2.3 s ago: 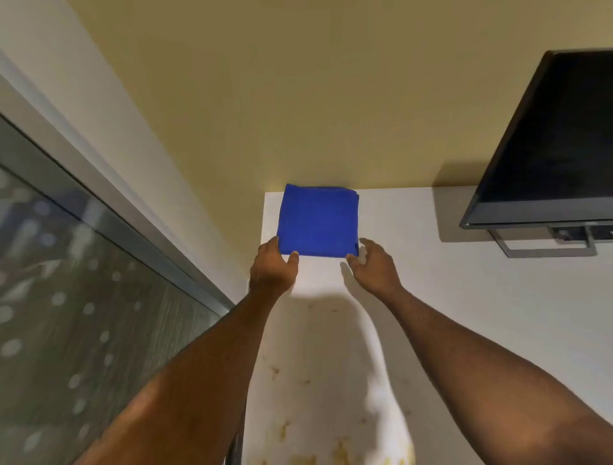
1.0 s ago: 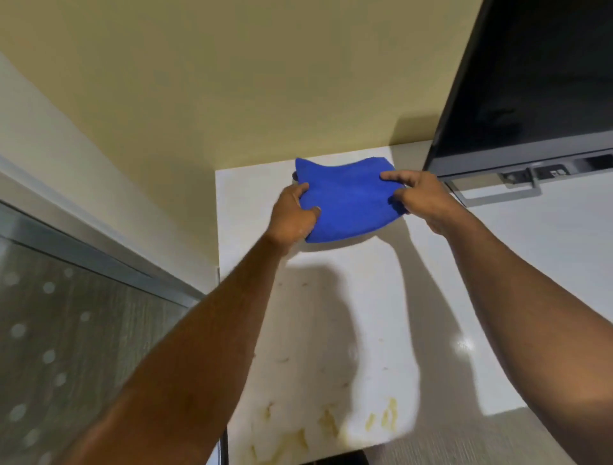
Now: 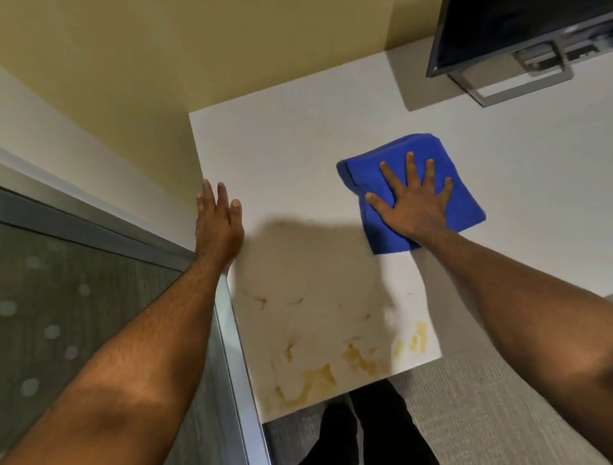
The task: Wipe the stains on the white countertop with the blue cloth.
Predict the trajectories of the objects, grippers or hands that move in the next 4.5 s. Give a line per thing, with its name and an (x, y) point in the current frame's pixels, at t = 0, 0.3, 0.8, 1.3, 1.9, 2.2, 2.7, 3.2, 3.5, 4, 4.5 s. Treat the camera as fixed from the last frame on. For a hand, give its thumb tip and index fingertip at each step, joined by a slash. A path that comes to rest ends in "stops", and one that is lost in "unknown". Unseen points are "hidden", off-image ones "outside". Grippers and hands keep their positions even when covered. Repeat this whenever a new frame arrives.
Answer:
blue cloth: (407, 190) (403, 179) (428, 188) (434, 198) (397, 186) (319, 237) (312, 222) (310, 219) (325, 309) (291, 269) (281, 296)
right hand: (374, 194)/(388, 163) (380, 181)/(388, 153) (400, 189)/(405, 162) (416, 198)/(420, 171) (373, 186)/(379, 159) (304, 257)/(296, 229) (290, 230)/(287, 202) (284, 230)/(282, 203) (319, 317)/(300, 290) (279, 290)/(267, 262) (267, 309)/(251, 282)

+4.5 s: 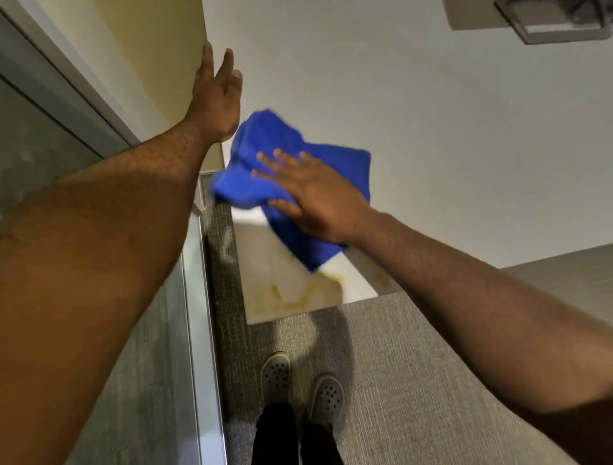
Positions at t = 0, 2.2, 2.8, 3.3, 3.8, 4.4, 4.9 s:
blue cloth: (292, 185) (465, 251) hidden hidden (409, 254) (297, 262) (265, 249)
left hand: (235, 76)/(226, 54) (255, 123)/(251, 104) (273, 125)/(255, 96) (270, 125)/(247, 96) (272, 124)/(249, 96) (240, 151)/(244, 127) (270, 116)/(251, 92)
right hand: (270, 200)/(255, 168) (439, 243)/(465, 225) unknown

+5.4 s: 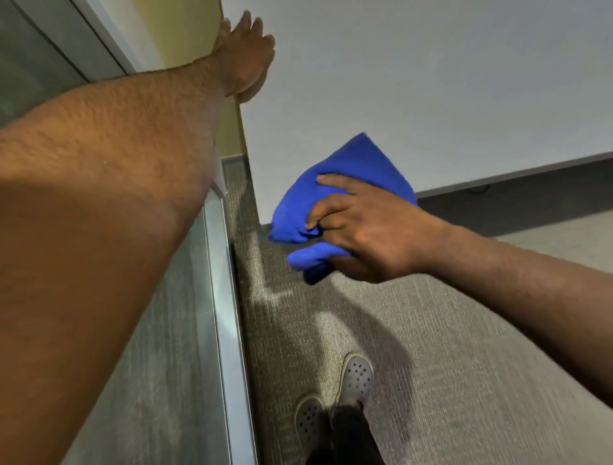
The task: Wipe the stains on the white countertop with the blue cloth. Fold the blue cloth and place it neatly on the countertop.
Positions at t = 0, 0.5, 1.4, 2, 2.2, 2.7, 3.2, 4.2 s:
blue cloth: (340, 201) (478, 140) (401, 99) (406, 79) (404, 76) (398, 94) (401, 85) outside
left hand: (254, 52)/(254, 56) (241, 63)/(245, 66) (276, 48)/(256, 27) (276, 55)/(255, 29) (305, 11)/(290, 36) (337, 48)/(307, 63) (333, 46)/(324, 49) outside
right hand: (329, 253)/(332, 241) (501, 109)/(469, 125) (346, 64)/(387, 42) (360, 82)/(380, 45) (399, 70)/(408, 40) (444, 45)/(443, 28) (435, 30)/(427, 13) outside

